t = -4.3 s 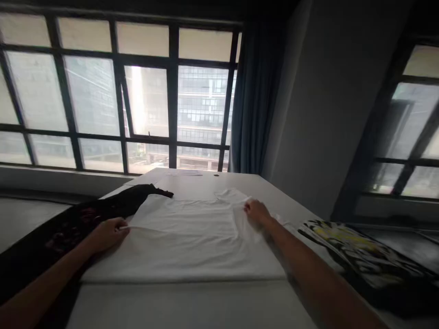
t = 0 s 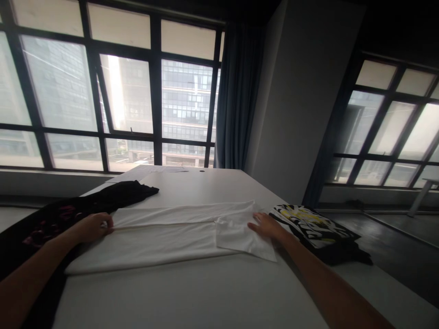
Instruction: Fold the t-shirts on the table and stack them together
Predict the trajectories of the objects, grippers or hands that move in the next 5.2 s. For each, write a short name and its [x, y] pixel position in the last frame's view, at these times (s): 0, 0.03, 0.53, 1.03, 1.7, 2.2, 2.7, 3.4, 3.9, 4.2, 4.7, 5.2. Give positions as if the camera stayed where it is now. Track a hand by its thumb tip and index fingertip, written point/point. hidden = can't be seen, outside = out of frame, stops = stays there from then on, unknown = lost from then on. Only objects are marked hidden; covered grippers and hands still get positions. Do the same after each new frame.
white t-shirt: [187, 231] [187, 230] [185, 229] [186, 229] [182, 231] [183, 230] [183, 229] [181, 227] [177, 222] [181, 220] [191, 212] [217, 221]
left hand: [113, 230]/[110, 230] [115, 228]/[111, 228] [116, 218]/[119, 215] [118, 214]/[121, 216] [105, 238]/[104, 227] [92, 246]/[90, 241] [91, 246]/[84, 241] [131, 236]/[134, 226] [135, 235]/[138, 231] [136, 237]/[140, 228] [145, 235]/[152, 237] [185, 284]/[197, 273]
right hand: [248, 225]/[252, 216] [249, 222]/[254, 214] [249, 204]/[249, 200] unknown

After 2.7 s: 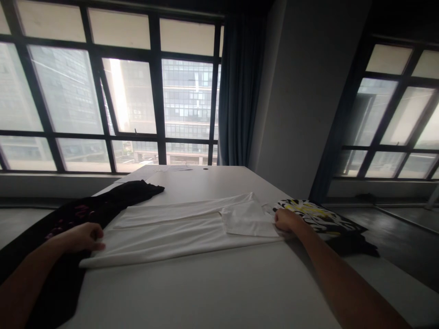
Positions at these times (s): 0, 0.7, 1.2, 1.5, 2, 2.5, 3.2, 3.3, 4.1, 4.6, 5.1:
white t-shirt: [189, 225] [187, 224] [183, 219] [187, 217] [196, 209] [222, 216] [215, 223] [215, 226] [213, 214] [214, 233] [214, 231]
left hand: [105, 242]/[99, 237] [141, 232]/[143, 223] [144, 231]/[147, 227] [145, 233]/[149, 225] [153, 231]/[160, 233] [193, 274]/[203, 265] [187, 242]/[187, 248] [188, 247]/[187, 252] [194, 229]/[188, 212] [189, 267]/[194, 253] [189, 219]/[188, 223]
right hand: [277, 225]/[277, 225] [242, 214]/[246, 209] [217, 199]/[224, 197] [213, 201]/[218, 196] [212, 197]/[214, 194] [248, 216]/[243, 215] [247, 239]/[244, 239] [247, 238]/[245, 238] [247, 234]/[235, 215] [244, 235]/[242, 239] [240, 221]/[240, 227]

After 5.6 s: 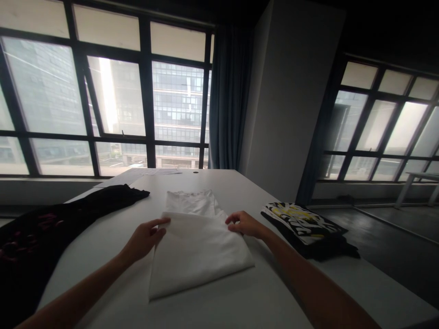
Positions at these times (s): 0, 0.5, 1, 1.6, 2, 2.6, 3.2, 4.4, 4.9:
white t-shirt: [197, 239] [196, 237] [196, 238] [195, 237] [192, 229] [192, 227] [189, 228] [245, 193] [252, 194]
left hand: [168, 230]/[168, 221] [175, 250]/[179, 235] [167, 262]/[181, 248] [165, 250]/[171, 252] [159, 217]/[169, 220] [162, 233]/[162, 221] [179, 246]/[182, 230] [164, 235]/[161, 225] [150, 229]/[147, 223]
right hand: [228, 228]/[225, 225] [223, 231]/[220, 218] [239, 235]/[225, 226] [232, 233]/[225, 233] [224, 213]/[223, 214] [225, 225]/[219, 218] [200, 241]/[196, 229] [230, 197]/[232, 195] [234, 197]/[236, 196]

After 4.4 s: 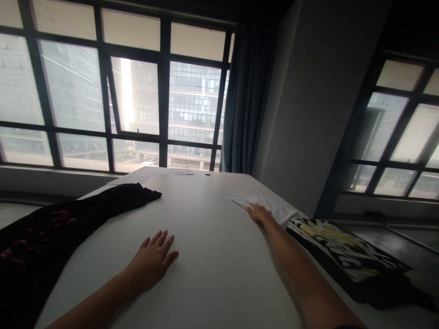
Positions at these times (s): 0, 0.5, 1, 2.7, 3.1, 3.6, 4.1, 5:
white t-shirt: [266, 204] [274, 206] stops
black t-shirt with pink lettering: [45, 234] [45, 234] [27, 241] [178, 243] [183, 258] [185, 256] [185, 261] [196, 218]
left hand: [177, 250]/[173, 235] [161, 240]/[157, 231] [90, 231]/[90, 227] [125, 240]/[125, 236] [114, 221]/[114, 223] [122, 218]/[123, 210] [124, 234]/[129, 232] [144, 175]/[146, 167]
right hand: [248, 207]/[250, 204] [252, 207]/[253, 206] [246, 229]/[244, 224] [264, 237]/[258, 230] [297, 236]/[301, 247] [266, 244]/[258, 230] [271, 244]/[267, 239] [249, 167]/[252, 164]

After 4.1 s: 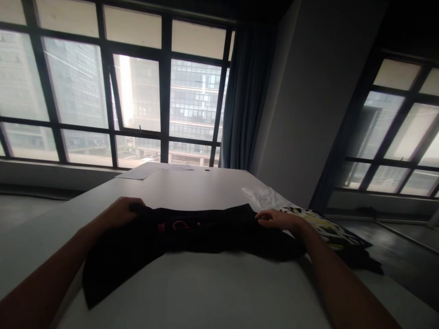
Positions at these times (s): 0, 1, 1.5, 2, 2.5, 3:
black t-shirt with pink lettering: [189, 230] [198, 200] [197, 212] [196, 202] [198, 198] [200, 204]
left hand: [141, 212]/[144, 212] [152, 168]/[154, 161] [162, 200]/[155, 196] unknown
right hand: [257, 223]/[255, 220] [243, 162]/[246, 159] [228, 207]/[235, 201] [223, 197]/[228, 192] [238, 216]/[239, 207] [258, 203]/[261, 209]

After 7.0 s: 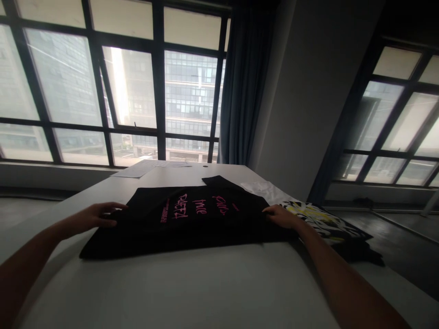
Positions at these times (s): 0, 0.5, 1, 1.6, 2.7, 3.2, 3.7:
left hand: [118, 221]/[125, 208] [123, 221]/[125, 212] [121, 226]/[118, 209] [159, 193]/[156, 190] [105, 238]/[109, 221] [137, 219]/[136, 215] [132, 210]/[130, 209]
right hand: [264, 217]/[259, 219] [261, 210]/[265, 212] [272, 229]/[269, 216] [271, 229]/[267, 217] [282, 233]/[277, 222] [260, 220]/[258, 217] unknown

